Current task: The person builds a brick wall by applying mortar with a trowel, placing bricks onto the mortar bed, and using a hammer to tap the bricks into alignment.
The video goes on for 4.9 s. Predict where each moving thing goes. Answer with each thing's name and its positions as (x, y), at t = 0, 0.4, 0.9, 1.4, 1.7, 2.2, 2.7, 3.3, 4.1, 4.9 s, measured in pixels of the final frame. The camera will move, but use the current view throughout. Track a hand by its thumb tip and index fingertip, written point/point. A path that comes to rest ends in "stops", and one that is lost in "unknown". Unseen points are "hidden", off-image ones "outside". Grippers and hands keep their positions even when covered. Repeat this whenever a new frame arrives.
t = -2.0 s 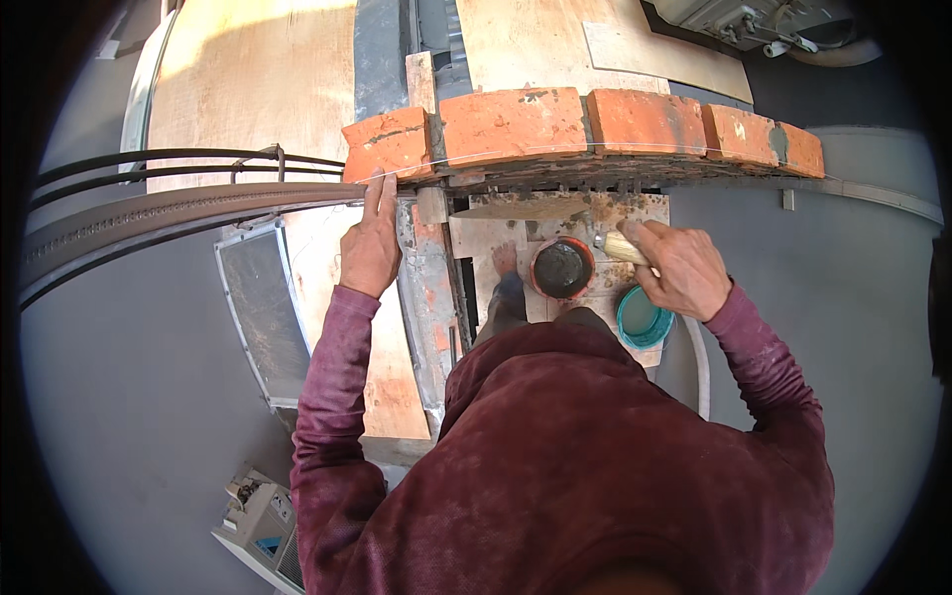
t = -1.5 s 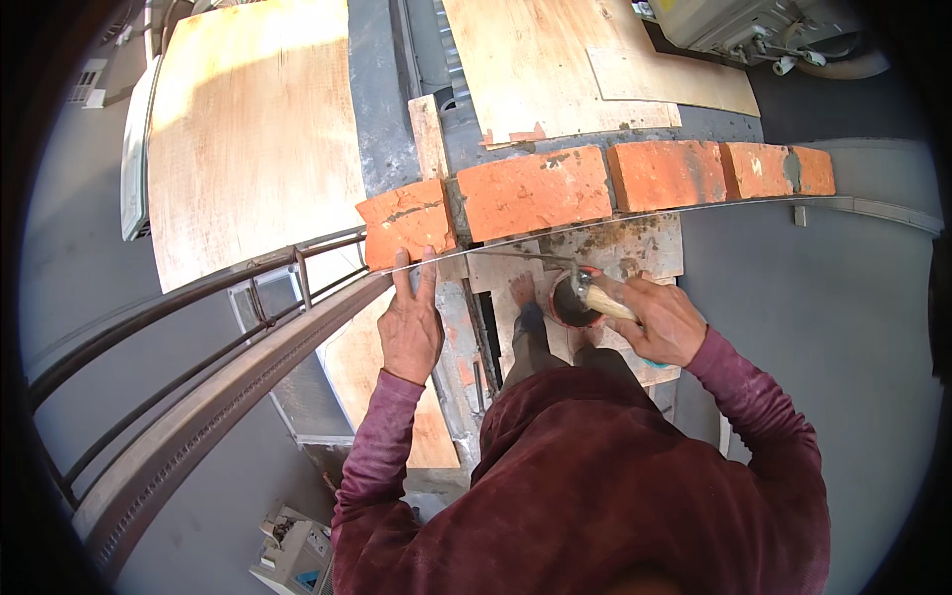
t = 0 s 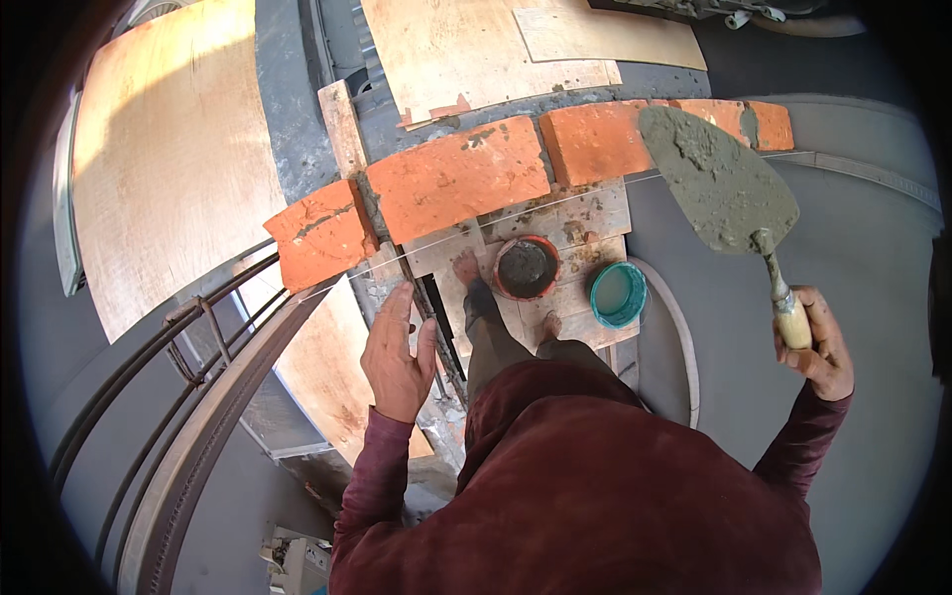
metal trowel with wooden handle: (739, 213) (610, 336) (601, 346) (581, 343) (570, 387) (551, 397) (540, 419) (473, 148) (496, 226) (394, 250)
orange mortar bucket: (525, 268) (525, 268) (550, 268) (576, 374) (556, 414) (531, 460) (514, 434) (458, 368) (399, 387) (398, 379)
left hand: (437, 317)/(418, 285) (487, 307)/(479, 304) (528, 261)/(521, 270) (531, 374)/(536, 368) (498, 424)/(511, 414) (465, 472)/(471, 472) (442, 458)/(461, 454) (417, 427)/(424, 406) (362, 416)/(382, 426) (354, 403)/(372, 414)
right hand: (782, 368)/(779, 308) (609, 375)/(611, 370) (606, 376)/(611, 364) (604, 375)/(602, 358) (607, 414)/(606, 394) (590, 414)/(588, 390) (574, 421)/(582, 415) (614, 193)/(580, 145) (539, 243)/(521, 254) (429, 295)/(440, 274)

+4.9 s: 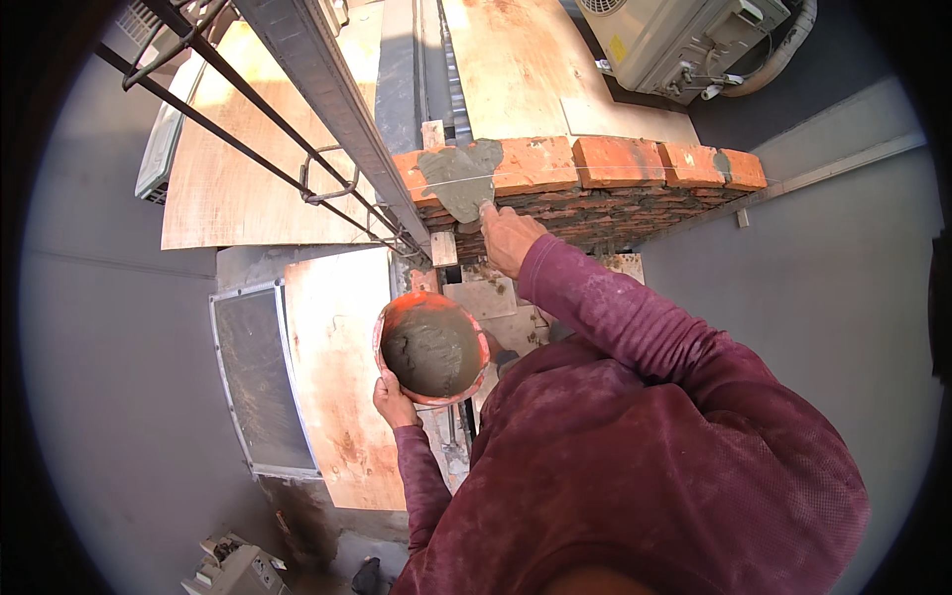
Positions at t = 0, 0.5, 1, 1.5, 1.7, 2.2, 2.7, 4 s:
metal trowel with wooden handle: (472, 196) (491, 190) (515, 187) (502, 221) (493, 228) (477, 200) (483, 197) (572, 209)
orange mortar bucket: (431, 350) (433, 344) (428, 346) (431, 342) (431, 346) (433, 346) (435, 337) (490, 341)
left hand: (382, 371)/(396, 386) (385, 370)/(400, 386) (383, 369)/(398, 386) (386, 363)/(402, 377) (385, 366)/(400, 382) (388, 362)/(402, 381) (390, 356)/(405, 373) (437, 361)/(453, 370)
right hand: (489, 232)/(497, 225) (512, 229)/(510, 214) (536, 225)/(542, 220) (525, 229)/(516, 247) (513, 246)/(516, 252) (504, 235)/(519, 234) (524, 229)/(533, 223) (604, 248)/(606, 236)

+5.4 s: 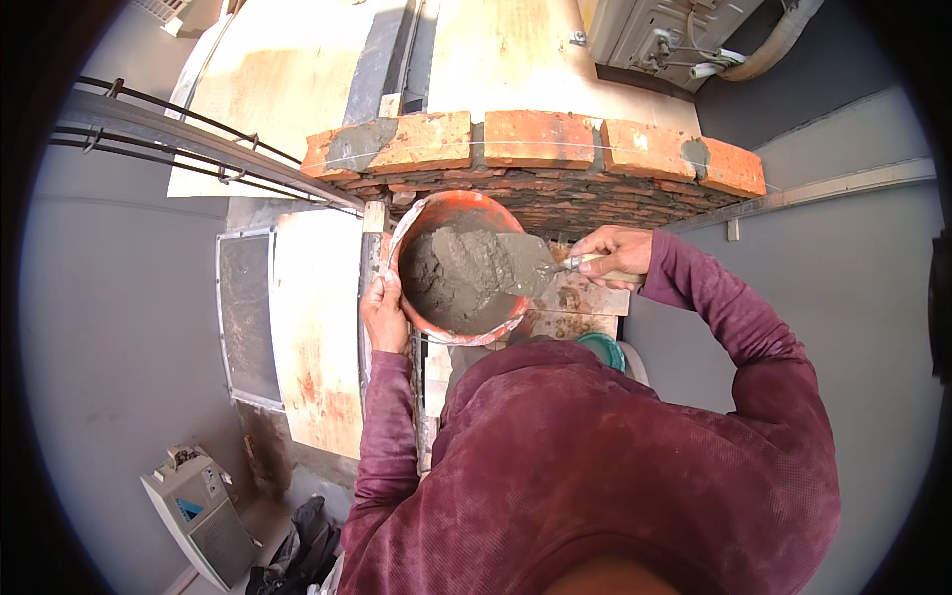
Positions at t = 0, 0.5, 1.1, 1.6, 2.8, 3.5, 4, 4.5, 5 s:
metal trowel with wooden handle: (535, 265) (528, 108) (547, 184) (536, 169) (461, 164) (532, 170) (567, 177) (597, 192) (526, 256)
orange mortar bucket: (460, 268) (425, 299) (387, 285) (375, 281) (375, 282) (386, 287) (410, 293) (415, 309) (499, 287)
left hand: (389, 271)/(400, 291) (367, 306)/(375, 325) (341, 279)/(341, 301) (333, 273)/(337, 289) (334, 269)/(329, 293) (338, 277)/(335, 300) (359, 286)/(357, 309) (360, 304)/(363, 326) (450, 248)/(438, 274)
right hand: (582, 269)/(580, 278) (586, 140)/(590, 123) (565, 203)/(556, 217) (542, 201)/(551, 216) (472, 190)/(488, 200) (551, 200)/(566, 209) (588, 219)/(599, 212) (619, 236)/(625, 226) (548, 292)/(550, 281)

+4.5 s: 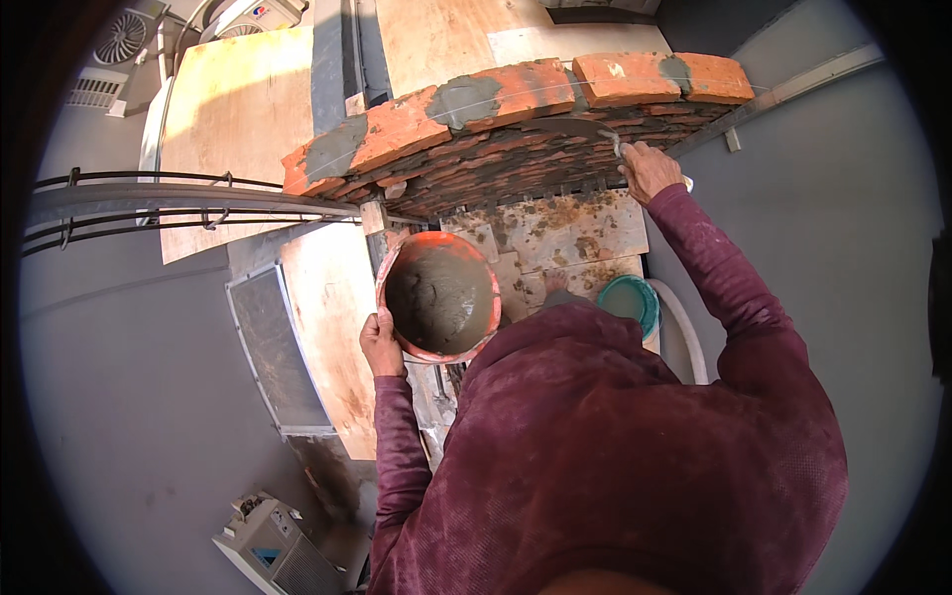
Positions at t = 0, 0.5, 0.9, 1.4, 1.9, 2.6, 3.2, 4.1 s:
metal trowel with wooden handle: (588, 131) (534, 213) (558, 190) (562, 244) (573, 249) (646, 41) (600, 106) (659, 135)
orange mortar bucket: (437, 296) (515, 251) (536, 238) (561, 232) (543, 220) (477, 282) (468, 266) (463, 251)
left hand: (381, 307)/(390, 328) (454, 224)/(450, 254) (469, 204)/(464, 235) (503, 203)/(489, 236) (471, 221)/(479, 238) (419, 293)/(426, 318) (413, 267)/(412, 290) (408, 244)/(416, 260)
right hand: (622, 170)/(625, 157) (566, 243)/(566, 232) (590, 218)/(585, 200) (606, 269)/(607, 257) (620, 261)/(621, 266) (702, 90)/(707, 85) (606, 111)/(603, 129) (676, 168)/(686, 167)

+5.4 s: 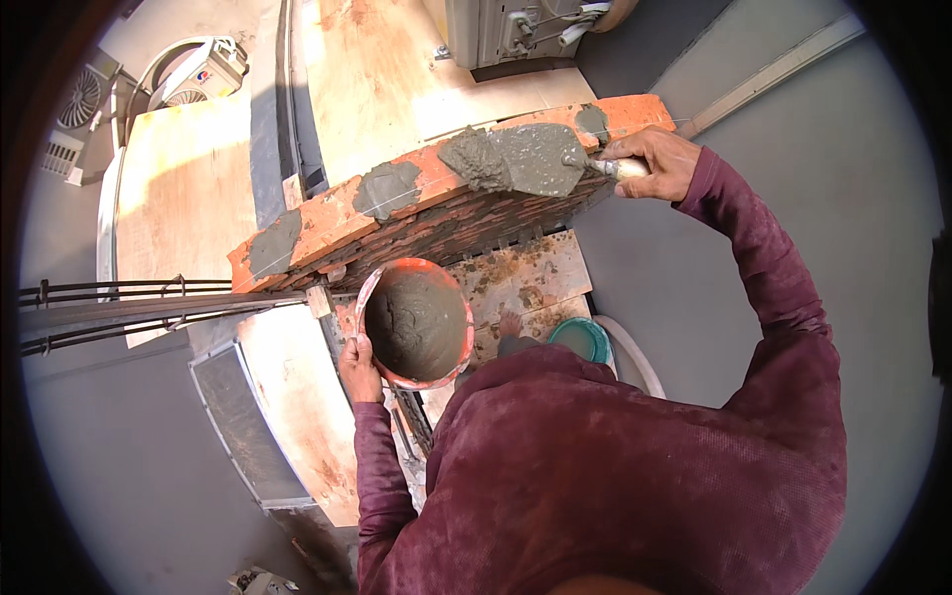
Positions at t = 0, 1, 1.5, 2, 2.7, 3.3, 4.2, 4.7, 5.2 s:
metal trowel with wooden handle: (550, 159) (522, 166) (522, 170) (549, 182) (463, 302) (548, 308) (548, 335) (592, 291) (672, 135)
orange mortar bucket: (415, 323) (392, 335) (393, 330) (388, 324) (401, 326) (515, 326) (572, 299) (544, 282) (525, 272)
left hand: (359, 335)/(371, 346) (343, 342)/(351, 360) (347, 329)/(352, 346) (343, 319)/(353, 326) (356, 311)/(362, 327) (493, 279)/(465, 296) (526, 255)/(508, 279) (500, 253)/(493, 273) (490, 246)/(489, 259)
right hand: (623, 195)/(604, 168) (548, 199)/(561, 199) (539, 202)/(557, 207) (544, 216)/(555, 224) (478, 325)/(475, 326) (564, 368)/(565, 351) (580, 386)/(572, 361) (617, 358)/(612, 335) (696, 156)/(675, 154)

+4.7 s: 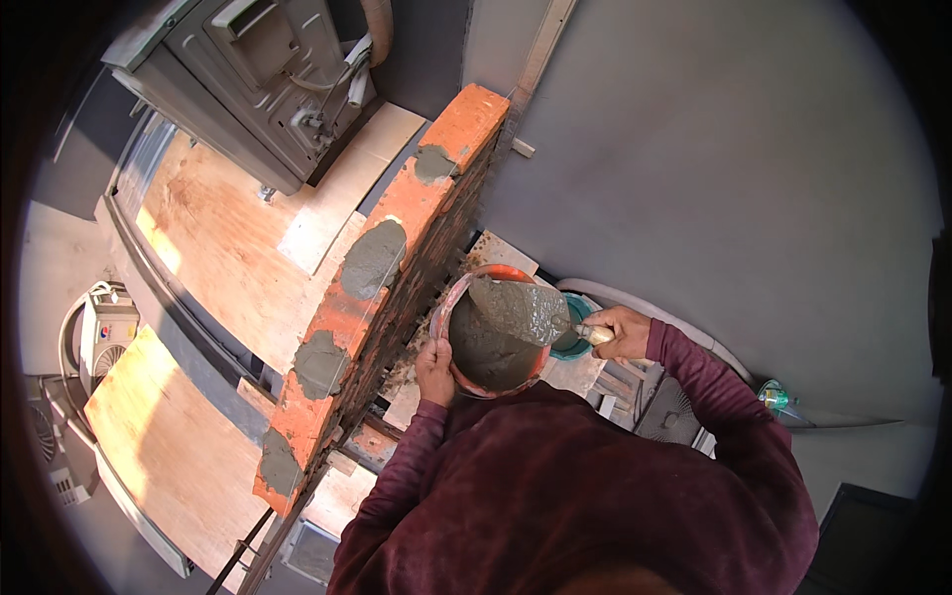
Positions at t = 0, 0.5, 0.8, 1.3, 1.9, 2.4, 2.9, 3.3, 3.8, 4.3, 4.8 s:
metal trowel with wooden handle: (535, 315) (503, 140) (518, 72) (485, 54) (475, 60) (469, 38) (468, 47) (464, 50) (485, 58) (452, 53) (485, 65)
orange mortar bucket: (492, 332) (471, 330) (467, 330) (470, 333) (464, 336) (463, 332) (466, 333) (478, 341) (482, 342) (488, 344) (478, 331)
left hand: (441, 339)/(448, 357) (428, 334)/(436, 343) (430, 333)/(433, 349) (449, 336)/(449, 348) (447, 340)/(448, 351) (446, 340)/(446, 355) (459, 347)/(457, 353) (472, 355)/(467, 364) (475, 356)/(471, 365) (481, 358)/(481, 365) (467, 345)/(466, 356)
right hand: (596, 355)/(578, 336) (540, 143)/(519, 157) (533, 70)/(533, 86) (499, 42)/(497, 34) (488, 34)/(483, 27) (484, 28)/(476, 19) (480, 27)/(481, 20) (480, 23)/(485, 22) (501, 22)/(505, 22) (469, 43)/(468, 39) (508, 37)/(515, 38)

